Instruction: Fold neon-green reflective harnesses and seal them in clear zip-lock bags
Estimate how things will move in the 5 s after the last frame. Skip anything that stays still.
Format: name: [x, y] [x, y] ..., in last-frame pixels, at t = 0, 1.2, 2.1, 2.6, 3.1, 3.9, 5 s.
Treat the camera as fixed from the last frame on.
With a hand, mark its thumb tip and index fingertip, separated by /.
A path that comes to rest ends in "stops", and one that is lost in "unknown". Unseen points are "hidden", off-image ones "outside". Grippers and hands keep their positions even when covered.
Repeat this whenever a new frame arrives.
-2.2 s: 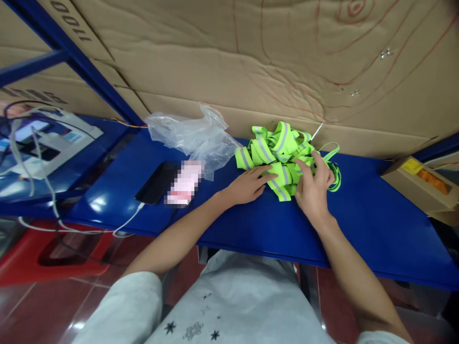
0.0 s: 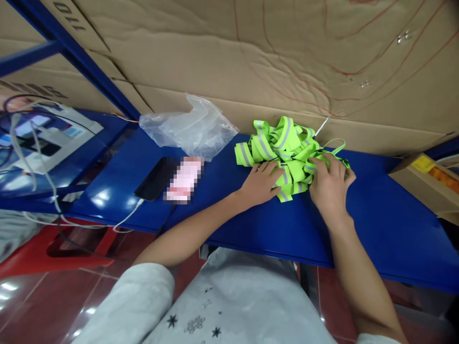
neon-green reflective harness: [292, 179] [275, 204] [275, 198] [283, 209] [283, 210] [280, 214] [280, 213]
left hand: [278, 187]/[282, 173] [278, 164]/[278, 161] [274, 154]/[279, 172] [283, 183]/[291, 165] [277, 181]/[274, 176] [283, 191]/[290, 180] [272, 182]/[277, 168]
right hand: [318, 174]/[311, 160] [281, 185]/[287, 176] [287, 181]/[287, 172] [298, 168]/[296, 172] [295, 178]/[300, 170] [302, 170]/[300, 167] [289, 183]/[292, 160]

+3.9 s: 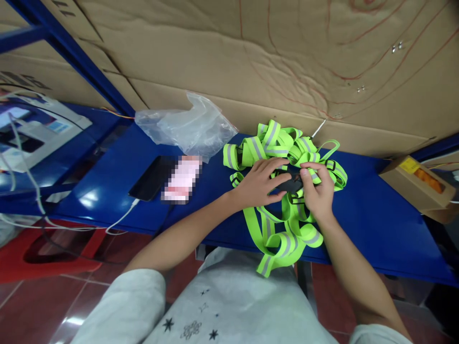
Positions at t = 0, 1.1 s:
left hand: [283, 189]/[290, 178] [271, 181]/[277, 167]
right hand: [303, 169]/[300, 166] [289, 181]/[292, 160]

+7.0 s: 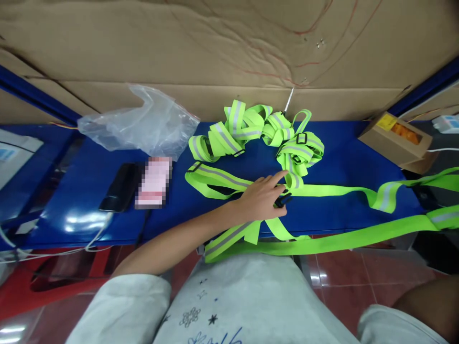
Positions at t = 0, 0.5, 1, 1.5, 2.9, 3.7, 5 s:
neon-green reflective harness: [265, 208] [255, 203] [251, 199] [257, 201] [243, 199] [252, 189] [252, 190]
left hand: [282, 205]/[281, 195] [256, 183]/[253, 179] [245, 158]/[246, 150] [253, 184]/[256, 156] [251, 192]/[239, 123] [243, 152]/[255, 151] [260, 172]/[260, 166]

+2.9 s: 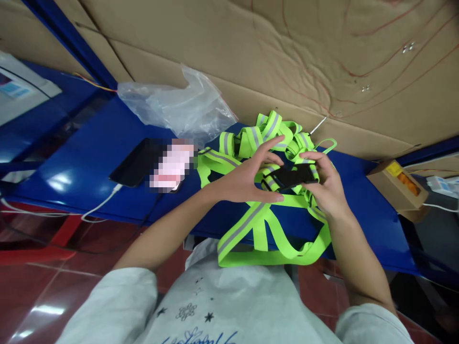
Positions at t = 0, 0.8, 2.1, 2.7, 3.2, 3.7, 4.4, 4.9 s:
neon-green reflective harness: [269, 206] [286, 200] [280, 200] [284, 202] [279, 203] [279, 206] [283, 204] [283, 204]
left hand: [284, 203]/[288, 137] [295, 165]/[295, 166] [293, 185]/[287, 179] [291, 181]/[299, 190] [291, 190]/[295, 173] [295, 187]/[290, 178] [288, 202]/[295, 159] [293, 184]/[284, 180]
right hand: [294, 181]/[299, 158] [322, 185]/[285, 164] [293, 176]/[296, 148] [305, 164]/[302, 169] unknown

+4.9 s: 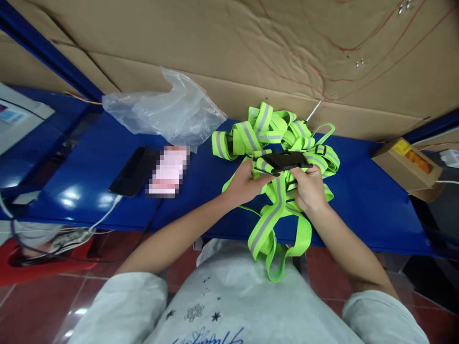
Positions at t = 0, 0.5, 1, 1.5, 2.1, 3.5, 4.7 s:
neon-green reflective harness: [281, 199] [279, 200] [278, 199] [273, 196] [299, 164] [270, 191] [270, 193]
left hand: [288, 177]/[280, 173] [289, 190]/[282, 173] [294, 192]/[286, 173] [287, 177]/[280, 159] [316, 168]/[313, 156] [289, 177]/[291, 169] [283, 168]/[292, 177]
right hand: [285, 163]/[286, 165] [283, 166]/[288, 169] [277, 171]/[284, 168] [290, 174]/[278, 161] [324, 142]/[332, 99] [286, 176]/[283, 151] [292, 178]/[283, 165]

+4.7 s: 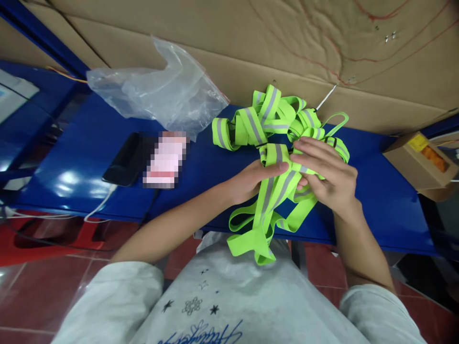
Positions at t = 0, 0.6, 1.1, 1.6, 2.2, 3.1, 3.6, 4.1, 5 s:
neon-green reflective harness: [275, 189] [279, 193] [290, 185] [276, 195] [250, 142] [248, 135] [254, 143] [246, 136] [288, 173]
left hand: [292, 162]/[300, 172] [296, 183]/[298, 174] [308, 196]/[302, 191] [290, 157]/[296, 157] [253, 117]/[257, 114] [245, 118]/[231, 100] [255, 126]/[255, 119] [243, 116]/[243, 100] [300, 191]/[304, 179]
right hand: [300, 173]/[292, 158] [288, 181]/[287, 158] [296, 174]/[308, 146] [289, 186]/[274, 166] [273, 177]/[286, 178] [290, 163]/[297, 145] [290, 163]/[298, 161] [283, 177]/[286, 142] [293, 160]/[292, 159]

